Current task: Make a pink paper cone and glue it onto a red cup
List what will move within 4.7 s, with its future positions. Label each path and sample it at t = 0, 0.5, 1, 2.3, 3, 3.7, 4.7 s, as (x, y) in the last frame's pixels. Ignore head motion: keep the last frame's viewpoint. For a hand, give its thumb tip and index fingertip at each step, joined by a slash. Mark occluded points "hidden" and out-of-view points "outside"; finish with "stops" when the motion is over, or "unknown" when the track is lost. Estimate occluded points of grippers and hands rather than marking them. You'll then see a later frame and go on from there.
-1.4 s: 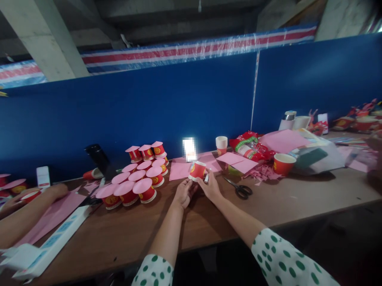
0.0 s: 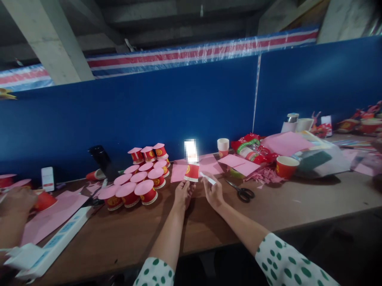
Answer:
right hand: (206, 177)/(201, 174) (202, 179)/(200, 182) (202, 179)/(200, 183) (203, 178)/(201, 181) stops

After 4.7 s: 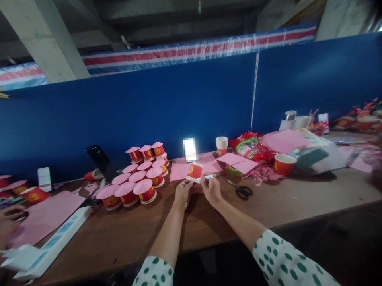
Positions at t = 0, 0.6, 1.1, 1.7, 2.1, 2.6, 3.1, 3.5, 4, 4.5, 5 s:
right hand: (203, 175)/(202, 178) (204, 174)/(203, 177) (205, 175)/(203, 177) (203, 175)/(202, 179) (204, 175)/(202, 178) (205, 175)/(203, 177) (205, 175)/(203, 177) (204, 175)/(203, 179) (203, 174)/(206, 168) (199, 177)/(202, 169) (201, 175)/(207, 167)

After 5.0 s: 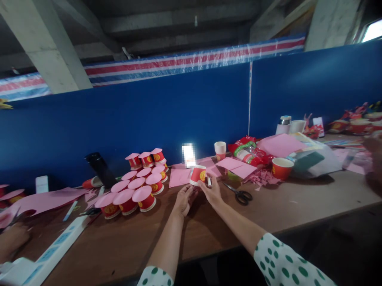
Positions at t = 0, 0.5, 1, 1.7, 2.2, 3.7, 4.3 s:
right hand: (200, 181)/(207, 172) (199, 182)/(205, 173) (199, 183)/(204, 174) (203, 182)/(199, 180) (199, 183)/(196, 184) (201, 182)/(198, 184) (201, 182)/(199, 183)

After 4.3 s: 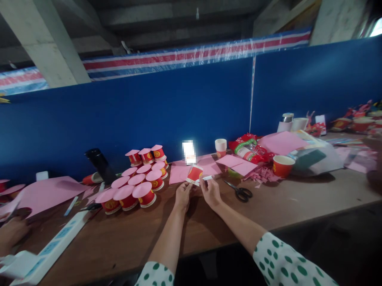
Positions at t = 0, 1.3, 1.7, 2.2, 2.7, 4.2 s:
right hand: (202, 179)/(199, 180) (203, 178)/(201, 180) (203, 178)/(201, 179) (202, 179)/(200, 181) (203, 178)/(201, 179) (203, 176)/(206, 172)

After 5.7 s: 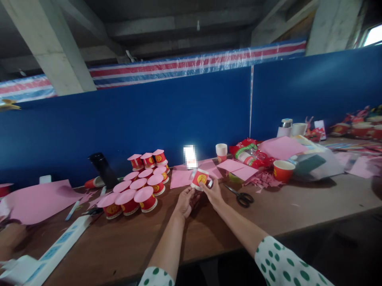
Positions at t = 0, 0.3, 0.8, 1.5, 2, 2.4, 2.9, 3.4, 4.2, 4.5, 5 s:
red paper cup with gold emblem: (200, 180) (200, 180) (200, 179) (200, 179) (191, 177) (188, 177) (191, 178) stops
white glue pen: (210, 184) (210, 183) (210, 182) (210, 183) (212, 184) (211, 182) (199, 195) (199, 194) (198, 192) (198, 193) (201, 195)
left hand: (196, 189)/(197, 187) (196, 188)/(197, 186) (196, 188)/(197, 187) (195, 188)/(196, 186) (188, 187)/(188, 185) (184, 187)/(185, 185) (187, 187)/(188, 186) (188, 187)/(188, 185) (189, 185)/(188, 184) (191, 186)/(191, 185) (192, 186)/(192, 185)
right hand: (201, 183)/(208, 175) (201, 183)/(208, 175) (201, 183)/(209, 174) (201, 183)/(209, 174) (209, 181)/(207, 176) (207, 181)/(203, 183) (200, 199)/(197, 192) (200, 200)/(197, 192) (201, 195)/(196, 184) (200, 195)/(194, 186) (200, 187)/(197, 192)

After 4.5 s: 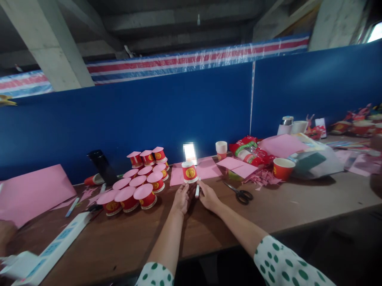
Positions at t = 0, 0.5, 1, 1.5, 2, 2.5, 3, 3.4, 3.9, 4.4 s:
white glue pen: (198, 190) (200, 192) hidden hidden hidden hidden (208, 181) stops
right hand: (200, 192)/(194, 184) (199, 185)/(196, 190) (200, 188)/(195, 189) (198, 182)/(194, 186) (199, 182)/(195, 187) stops

